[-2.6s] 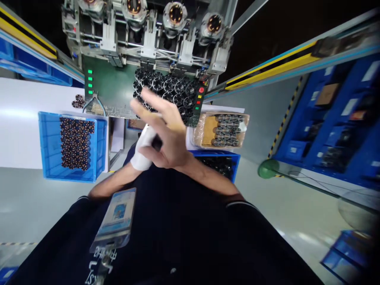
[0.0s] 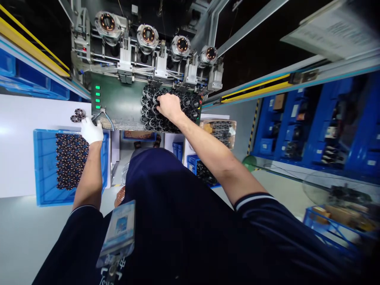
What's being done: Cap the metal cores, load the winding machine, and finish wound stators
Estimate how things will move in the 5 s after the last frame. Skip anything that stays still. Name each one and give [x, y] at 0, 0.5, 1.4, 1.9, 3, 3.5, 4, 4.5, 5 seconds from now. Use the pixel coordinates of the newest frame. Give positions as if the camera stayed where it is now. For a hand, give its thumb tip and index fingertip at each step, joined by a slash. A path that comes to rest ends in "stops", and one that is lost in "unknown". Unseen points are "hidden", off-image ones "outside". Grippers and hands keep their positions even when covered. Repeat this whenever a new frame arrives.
blue-handled wire cutters: [104, 116] [104, 116] [104, 116] [104, 114] [99, 121] [100, 133] [133, 134] [176, 136] [191, 131]
left hand: [102, 119]/[95, 119] [129, 116]/[122, 104] [156, 117]/[155, 98] [104, 120]/[95, 114] [98, 123]/[96, 126] [113, 131]/[106, 131] unknown
right hand: [160, 106]/[159, 104] [160, 105]/[158, 102] [171, 106]/[166, 101] [186, 108]/[176, 110] [206, 109]/[201, 102] [195, 109]/[182, 112] [191, 111]/[181, 116] [182, 144]/[171, 123] [186, 131]/[185, 126]

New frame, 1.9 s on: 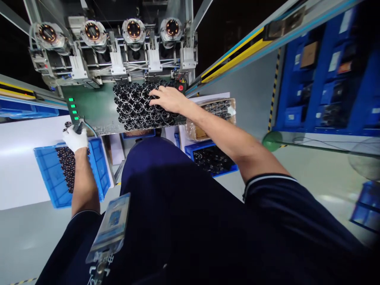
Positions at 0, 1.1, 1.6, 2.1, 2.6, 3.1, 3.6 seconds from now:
blue-handled wire cutters: [84, 125] [80, 132] [83, 144] [106, 141] [140, 137] [171, 124] [164, 120]
left hand: [86, 130]/[77, 127] [81, 135]/[79, 138] [95, 140]/[90, 141] unknown
right hand: [158, 102]/[151, 106] [180, 97]/[176, 90] [167, 101]/[157, 106] [165, 104]/[157, 110] [144, 145]/[135, 124] [165, 126]/[164, 120] [162, 122]/[161, 120]

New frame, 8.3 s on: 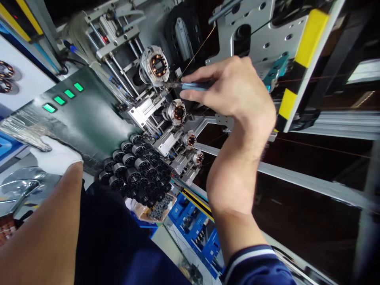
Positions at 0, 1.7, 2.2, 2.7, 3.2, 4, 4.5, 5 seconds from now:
blue-handled wire cutters: [187, 85] [88, 146] [90, 149] stops
copper-wound stator: [158, 65] [158, 65] [158, 65] [158, 65] [158, 65] [152, 56] [156, 49] [78, 109]
copper-wound stator: [179, 113] [179, 113] [179, 113] [179, 113] [179, 113] [175, 105] [138, 169] [95, 132]
left hand: [43, 139]/[38, 139] [57, 143]/[47, 136] [74, 152]/[75, 139] [73, 148]/[69, 138] [95, 87]/[103, 73] [148, 69]/[149, 54] [163, 79]/[149, 53] [97, 114]/[90, 101]
right hand: [182, 96]/[181, 83] [67, 153]/[86, 136] [69, 218]/[66, 204] [180, 128]/[181, 115] [181, 116]/[177, 112] [155, 112]/[160, 113] [124, 175]/[122, 173] [81, 144]/[92, 134]

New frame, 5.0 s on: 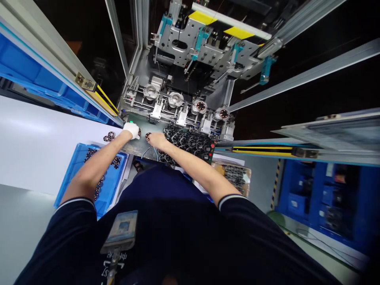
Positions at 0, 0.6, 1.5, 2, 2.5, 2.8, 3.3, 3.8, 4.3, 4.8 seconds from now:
copper-wound stator: [148, 136] [146, 132] [143, 127] stops
copper-wound stator: [201, 106] [201, 106] [202, 104] [198, 103] [169, 116] [155, 124] [138, 135] [135, 131] stops
copper-wound stator: [223, 114] [223, 114] [223, 114] [226, 113] [230, 112] [164, 138] [143, 136] [142, 134] stops
left hand: [146, 131]/[141, 127] [152, 121]/[150, 120] [202, 109]/[201, 108] [204, 114]/[193, 105] [171, 124]/[162, 120] [137, 147]/[132, 144] [136, 136]/[138, 127] [133, 142]/[130, 132] [171, 159]/[168, 150] [175, 154]/[171, 147]
right hand: [146, 145]/[148, 140] [189, 129]/[187, 123] unknown

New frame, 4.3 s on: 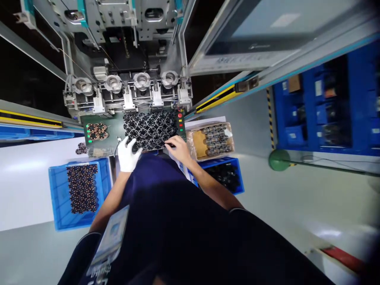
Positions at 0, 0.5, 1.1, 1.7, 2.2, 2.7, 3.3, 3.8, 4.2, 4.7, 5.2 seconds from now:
metal core with black caps: hidden [133, 143] [123, 138] [98, 104] [85, 98] [98, 108] [87, 131] [85, 132] [92, 135] [73, 80] [86, 87]
metal core with black caps: hidden [160, 141] [142, 130] [131, 101] [129, 95] [128, 102] [108, 121] [109, 123] [108, 123] [111, 80] [112, 83]
left hand: [139, 148]/[134, 140] [141, 142]/[136, 136] [128, 139]/[124, 137] [106, 107]/[98, 100] [96, 101]/[80, 90] [108, 112]/[99, 101] [99, 147]/[84, 114] [102, 147]/[92, 128] [110, 149]/[92, 121] [84, 90]/[72, 76] [86, 92]/[87, 82]
right hand: [166, 144]/[164, 144] [156, 144]/[153, 140] [140, 136]/[141, 133] [127, 108]/[127, 97] [124, 102]/[124, 87] [122, 109]/[126, 99] [107, 134]/[114, 108] [112, 128]/[119, 110] [111, 129]/[119, 111] [115, 90]/[114, 78] [118, 89]/[111, 82]

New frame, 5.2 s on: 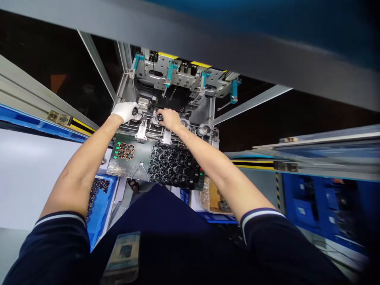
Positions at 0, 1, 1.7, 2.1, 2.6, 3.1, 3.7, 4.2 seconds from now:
metal core with black caps: hidden hidden [168, 174] [168, 167] [162, 131] [162, 125] [163, 134] [182, 159]
metal core with black caps: hidden hidden [192, 180] [195, 175] [195, 139] [202, 135] [196, 143] [212, 167]
left hand: [134, 115]/[137, 108] [136, 125]/[137, 106] [177, 182]/[179, 178] [176, 172]/[174, 162] [169, 137]/[165, 127] [167, 133]/[165, 120] [174, 141]/[168, 130] [194, 183]/[187, 149]
right hand: [161, 122]/[157, 114] [155, 132]/[154, 116] [188, 185]/[185, 181] [193, 178]/[191, 174] [192, 144]/[193, 134] [198, 141]/[202, 129] [190, 146]/[195, 137] [216, 184]/[208, 161]

